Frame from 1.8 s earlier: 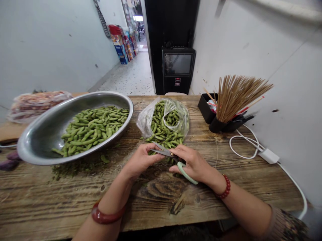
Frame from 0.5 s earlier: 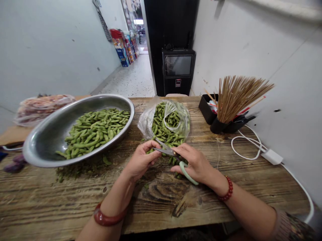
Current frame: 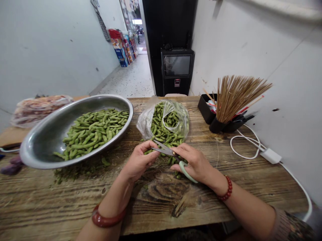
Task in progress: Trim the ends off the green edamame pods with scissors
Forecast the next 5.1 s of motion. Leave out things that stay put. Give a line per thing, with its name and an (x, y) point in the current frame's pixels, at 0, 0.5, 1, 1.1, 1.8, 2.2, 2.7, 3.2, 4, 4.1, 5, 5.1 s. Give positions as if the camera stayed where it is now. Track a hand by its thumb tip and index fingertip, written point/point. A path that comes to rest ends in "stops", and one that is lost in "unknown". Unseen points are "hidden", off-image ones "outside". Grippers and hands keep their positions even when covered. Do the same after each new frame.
scissors with mint green handles: (177, 158) (177, 157) (183, 152) (182, 152) (181, 152) (183, 151) (182, 151) (181, 154) (182, 152) (183, 151) (179, 154) (179, 154)
small handful of green edamame pods: (149, 151) (149, 150) (133, 147) (121, 135) hidden hidden hidden hidden hidden hidden hidden hidden
gathered bunch of green edamame pods: hidden hidden hidden hidden (148, 162) (157, 147) (161, 143) (161, 148) (161, 147) (158, 146) (159, 151) (159, 151)
left hand: (162, 152)/(157, 152) (160, 152)/(157, 150) (141, 136)/(137, 137) (126, 124)/(125, 122) (149, 164)/(149, 167) (162, 150)/(160, 144) (165, 146)/(165, 146) (170, 155)/(169, 148) (167, 149)/(165, 150) (166, 148)/(163, 147) (170, 151)/(169, 149) (169, 151)/(169, 149)
right hand: (173, 168)/(169, 150) (174, 168)/(170, 153) (176, 160)/(175, 146) (176, 160)/(175, 146) (176, 161)/(175, 146) (177, 158)/(176, 144) (175, 164)/(173, 144) (175, 166)/(173, 150) (176, 163)/(174, 150) (177, 159)/(175, 146) (176, 166)/(172, 147) (176, 166)/(172, 147)

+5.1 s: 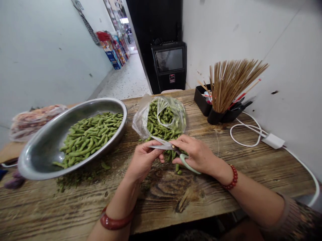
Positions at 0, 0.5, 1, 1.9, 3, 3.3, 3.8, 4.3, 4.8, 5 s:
gathered bunch of green edamame pods: (155, 149) (154, 146) (146, 144) (151, 143) (152, 150) (152, 149) (153, 145) (150, 148) stops
left hand: (165, 149)/(166, 146) (161, 146)/(160, 145) (151, 144)/(150, 147) (158, 144)/(157, 140) (165, 150)/(165, 150) (164, 149)/(162, 149) (158, 144)/(158, 141) (162, 148)/(161, 146) (163, 150)/(164, 148) (163, 150)/(164, 148)
right hand: (175, 163)/(168, 145) (175, 158)/(170, 144) (175, 156)/(172, 142) (174, 159)/(170, 141) (173, 163)/(168, 148) (174, 163)/(170, 152) (173, 162)/(169, 143) (175, 162)/(167, 144) (175, 162)/(168, 147) (175, 162)/(169, 147)

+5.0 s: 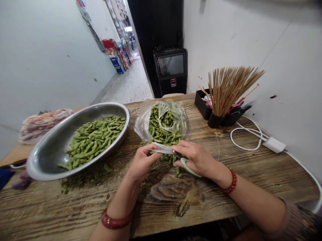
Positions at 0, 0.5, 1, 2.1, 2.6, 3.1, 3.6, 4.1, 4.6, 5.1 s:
scissors with mint green handles: (177, 155) (182, 148) (181, 149) (179, 150) (177, 152) (177, 154) (177, 154) (178, 150) stops
gathered bunch of green edamame pods: (152, 153) (144, 144) (138, 150) (150, 145) (152, 151) (153, 152) (152, 151) (150, 147) (151, 148) (136, 148)
left hand: (164, 153)/(165, 151) (146, 141)/(147, 133) (144, 145)/(140, 141) (157, 146)/(157, 143) (164, 150)/(165, 148) (165, 151)/(166, 149) (164, 151)/(164, 150) (156, 146)/(153, 144) (159, 147)/(157, 146) (137, 139)/(139, 138)
right hand: (175, 165)/(170, 150) (176, 156)/(174, 143) (175, 159)/(173, 145) (175, 160)/(172, 145) (175, 164)/(169, 148) (173, 167)/(169, 151) (174, 164)/(170, 151) (173, 165)/(171, 144) (172, 166)/(170, 147) (173, 161)/(172, 146)

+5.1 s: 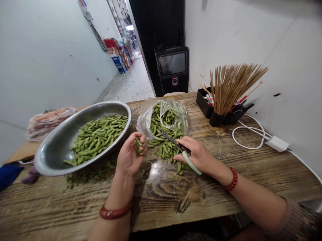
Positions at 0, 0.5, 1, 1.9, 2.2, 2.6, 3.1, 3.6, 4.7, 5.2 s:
gathered bunch of green edamame pods: (138, 145) (147, 145) (146, 144) (154, 149) (154, 149) (151, 144) (152, 148) (144, 147) (145, 144) (146, 144)
left hand: (139, 136)/(141, 136) (151, 147)/(152, 146) (157, 143)/(155, 141) (167, 149)/(166, 149) (166, 148)/(165, 149) (160, 144)/(156, 142) (165, 148)/(160, 146) (147, 139)/(146, 139) (153, 144)/(151, 143) (155, 143)/(157, 140)
right hand: (175, 159)/(173, 144) (175, 161)/(173, 146) (175, 161)/(172, 145) (173, 166)/(170, 148) (174, 163)/(170, 149) (174, 160)/(173, 143) (173, 165)/(170, 145) (175, 159)/(173, 146) stops

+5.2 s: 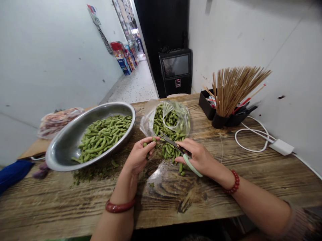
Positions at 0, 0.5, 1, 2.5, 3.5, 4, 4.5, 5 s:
gathered bunch of green edamame pods: (148, 143) (151, 146) (154, 147) (155, 148) (152, 145) stops
left hand: (158, 143)/(160, 140) (162, 147)/(159, 146) (160, 148)/(158, 151) (166, 149)/(166, 147) (162, 144)/(160, 145) (161, 144)/(160, 142) (163, 145)/(162, 144) (163, 145)/(161, 145)

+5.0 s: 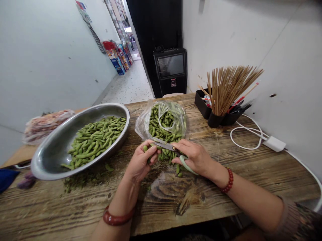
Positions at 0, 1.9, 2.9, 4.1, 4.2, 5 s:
scissors with mint green handles: (177, 151) (183, 144) (191, 137) (176, 153) stops
small handful of green edamame pods: hidden hidden (164, 153) (155, 165) (155, 166) (157, 165)
left hand: (159, 147)/(157, 148) (107, 127)/(105, 119) (163, 155)/(167, 153) (163, 151)/(166, 149) (165, 152)/(167, 150) (166, 152)/(168, 153)
right hand: (174, 161)/(169, 147) (175, 152)/(175, 140) (182, 140)/(182, 130) (173, 166)/(167, 146) (173, 166)/(167, 147) (172, 164)/(170, 150)

